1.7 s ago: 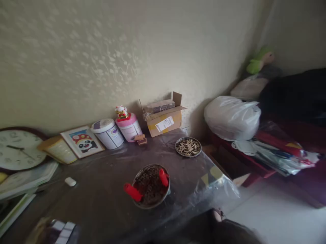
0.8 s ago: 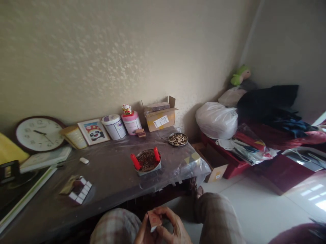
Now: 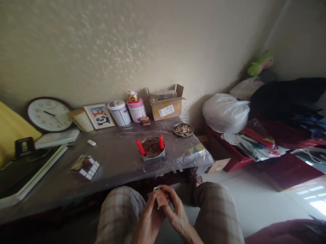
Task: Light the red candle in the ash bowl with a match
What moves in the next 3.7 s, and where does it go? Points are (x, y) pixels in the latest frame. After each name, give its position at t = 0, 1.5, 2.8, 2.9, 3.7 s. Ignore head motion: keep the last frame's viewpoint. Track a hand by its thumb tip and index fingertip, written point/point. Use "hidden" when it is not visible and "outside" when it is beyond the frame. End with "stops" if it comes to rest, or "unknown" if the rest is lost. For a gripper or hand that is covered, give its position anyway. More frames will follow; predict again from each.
small reddish-brown matchbox: (160, 197) (157, 209) (156, 206) (156, 206) (153, 202)
right hand: (162, 202)/(161, 188) (163, 200)/(162, 202) (165, 194)/(161, 198) (163, 194)/(160, 198) (168, 186)/(168, 190)

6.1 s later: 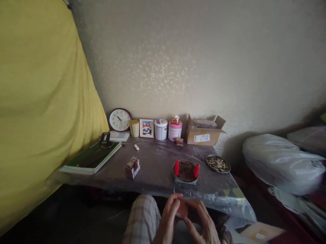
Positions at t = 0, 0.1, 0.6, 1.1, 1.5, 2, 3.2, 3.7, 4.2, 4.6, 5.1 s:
small reddish-brown matchbox: (181, 209) (184, 208) (184, 202) (186, 197) (186, 196) (186, 195) (178, 195) (176, 195) (175, 195) stops
wooden matchstick: hidden hidden (198, 205) (196, 195) (192, 195) hidden (217, 173) (209, 167) (203, 166) stops
left hand: (178, 202)/(182, 197) (182, 206)/(184, 198) (181, 201)/(183, 196) (183, 199)/(184, 192) (183, 199)/(184, 193) (183, 196)/(185, 192) (175, 196)/(176, 195) (174, 195)/(174, 195) (173, 195)/(174, 194) (172, 193)/(173, 193) (169, 194)/(171, 193)
right hand: (186, 218)/(185, 204) (189, 216)/(186, 205) (206, 203)/(204, 198) (204, 197)/(201, 194) (198, 203)/(195, 198) (197, 202)/(192, 198) (222, 177)/(220, 177) (214, 171)/(215, 173) (209, 168)/(208, 171) (207, 167)/(206, 169) (206, 167)/(205, 168)

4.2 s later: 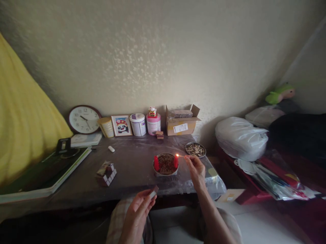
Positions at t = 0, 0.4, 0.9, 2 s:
small reddish-brown matchbox: (153, 192) (152, 192) (152, 192) (147, 195)
wooden matchstick: (181, 156) (180, 155) (179, 155) (192, 149)
right hand: (186, 157)/(186, 159) (184, 156)/(184, 157) (183, 156)/(183, 157) (201, 149)/(200, 153)

